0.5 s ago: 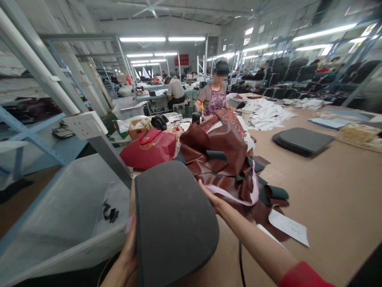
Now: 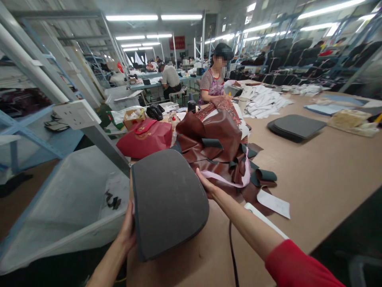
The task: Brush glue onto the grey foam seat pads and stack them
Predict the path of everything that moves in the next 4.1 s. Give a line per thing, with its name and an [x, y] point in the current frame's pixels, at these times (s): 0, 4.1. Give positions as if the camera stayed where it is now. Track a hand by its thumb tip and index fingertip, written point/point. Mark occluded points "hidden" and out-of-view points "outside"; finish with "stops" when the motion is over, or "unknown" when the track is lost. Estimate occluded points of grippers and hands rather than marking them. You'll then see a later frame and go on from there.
stack of grey foam pads: [169, 201] [160, 189]

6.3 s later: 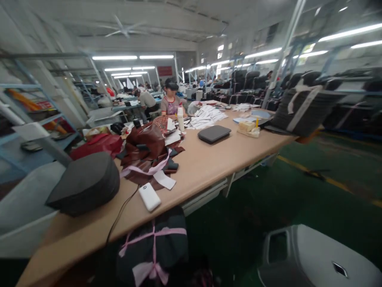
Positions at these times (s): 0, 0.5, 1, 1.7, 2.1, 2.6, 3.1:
pink fabric tie strip: [153, 247] [153, 247] [153, 247] [155, 278] [152, 258] [155, 266] [147, 276]

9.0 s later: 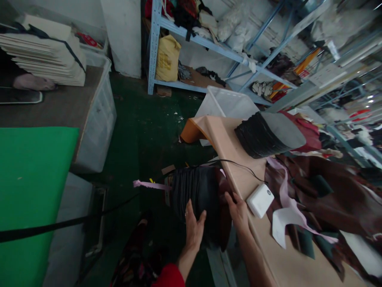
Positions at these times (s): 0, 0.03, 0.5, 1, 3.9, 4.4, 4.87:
batch of dark green leather panels: [223, 209] [224, 209] [223, 203] [218, 197] [225, 187] outside outside
left hand: [204, 213]/[193, 202] [202, 210]/[191, 200] [203, 205]/[204, 199] [208, 196]/[210, 193] unknown
right hand: [226, 193]/[226, 193] [227, 193]/[226, 193] [228, 195]/[227, 197] [217, 195]/[218, 190] [281, 264]/[247, 229] outside outside

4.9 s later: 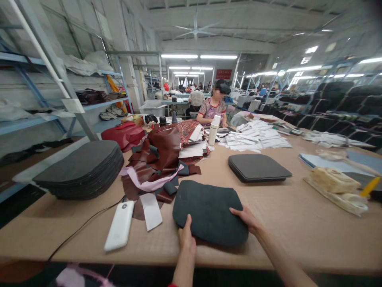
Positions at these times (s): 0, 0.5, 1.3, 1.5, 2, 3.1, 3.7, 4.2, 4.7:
batch of dark green leather panels: [209, 212] [211, 203] [188, 202] stops
left hand: [188, 210]/[187, 210] [189, 209]/[173, 205] outside outside unknown
right hand: [230, 207]/[229, 202] [231, 195]/[234, 190] outside outside outside unknown

